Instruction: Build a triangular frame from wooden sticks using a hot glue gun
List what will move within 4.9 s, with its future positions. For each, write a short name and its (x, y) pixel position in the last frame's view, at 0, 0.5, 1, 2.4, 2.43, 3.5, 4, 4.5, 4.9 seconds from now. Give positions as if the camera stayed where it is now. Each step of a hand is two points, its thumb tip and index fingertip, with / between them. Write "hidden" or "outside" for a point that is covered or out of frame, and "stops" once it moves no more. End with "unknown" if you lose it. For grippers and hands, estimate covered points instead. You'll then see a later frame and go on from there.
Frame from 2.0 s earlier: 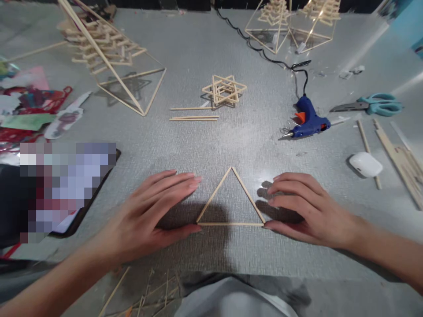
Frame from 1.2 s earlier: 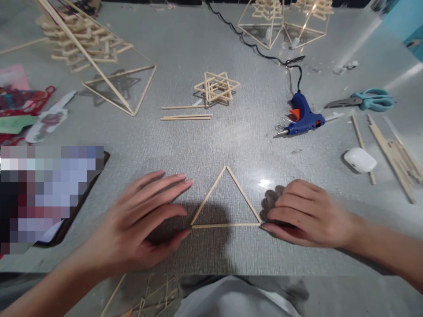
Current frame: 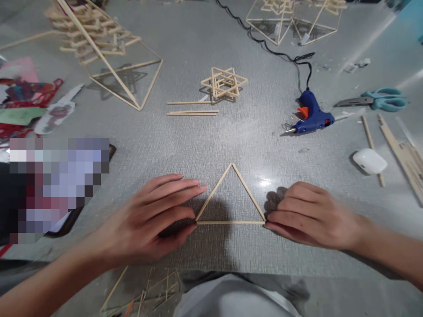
left hand: (189, 217)/(192, 219) (190, 216)/(193, 219) (190, 216)/(194, 219) (189, 217)/(193, 220) (189, 217)/(193, 220) (213, 231)/(230, 180) (213, 228)/(229, 182) stops
right hand: (269, 223)/(269, 218) (269, 222)/(269, 219) (269, 222)/(269, 219) (268, 222)/(268, 218) (268, 223)/(268, 218) (255, 242)/(240, 181) stops

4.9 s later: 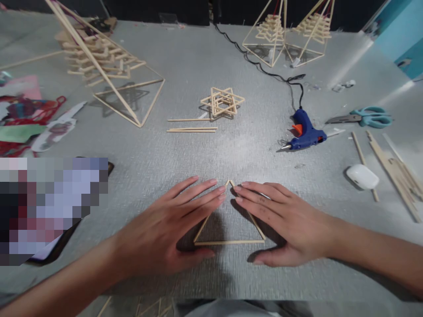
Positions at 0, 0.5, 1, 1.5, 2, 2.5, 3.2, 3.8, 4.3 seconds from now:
right hand: (254, 263)/(236, 200) (255, 259)/(236, 199) (256, 244)/(239, 202) (256, 238)/(239, 202) (256, 238)/(238, 203) (271, 225)/(242, 203) (269, 235)/(239, 207) stops

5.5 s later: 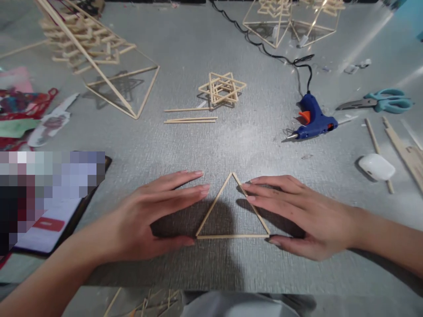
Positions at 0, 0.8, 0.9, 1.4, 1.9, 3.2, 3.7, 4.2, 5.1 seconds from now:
left hand: (191, 233)/(209, 190) (194, 232)/(208, 191) (194, 231)/(208, 192) (192, 251)/(211, 191) (192, 258)/(216, 201) (190, 258)/(215, 202) (193, 251)/(214, 201) (194, 245)/(212, 199) (197, 240)/(213, 198)

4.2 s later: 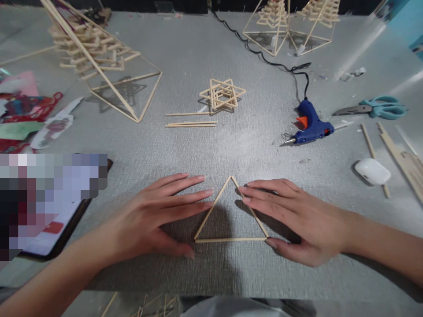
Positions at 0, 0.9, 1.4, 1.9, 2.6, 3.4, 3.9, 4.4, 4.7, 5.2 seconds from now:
left hand: (192, 249)/(211, 202) (195, 243)/(212, 202) (195, 242)/(211, 201) (195, 241)/(212, 200) (195, 240)/(212, 203) (195, 241)/(210, 202) (191, 237)/(210, 202) stops

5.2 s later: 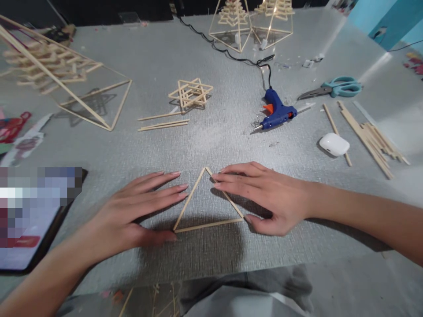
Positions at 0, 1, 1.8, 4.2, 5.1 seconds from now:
blue hot glue gun: (278, 112) (278, 112) (278, 112) (278, 112) outside
right hand: (249, 217)/(214, 189) (251, 218)/(213, 187) (251, 218)/(212, 188) (273, 108)/(266, 100) (283, 31)/(282, 11)

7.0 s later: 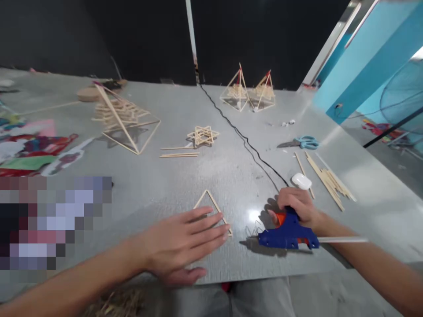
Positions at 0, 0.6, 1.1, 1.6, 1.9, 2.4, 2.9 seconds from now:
blue hot glue gun: (290, 233) (289, 236) (288, 238) (286, 238) (283, 237) (280, 241) (279, 244)
thin wooden stick: (206, 238) (206, 238) (206, 238) (206, 238) (206, 238) (206, 238) (226, 237)
left hand: (206, 266)/(226, 241) (196, 261)/(209, 188) (198, 250)/(211, 194) (197, 252)/(211, 218) (199, 264)/(216, 227) (203, 275)/(225, 230) (204, 275)/(225, 232)

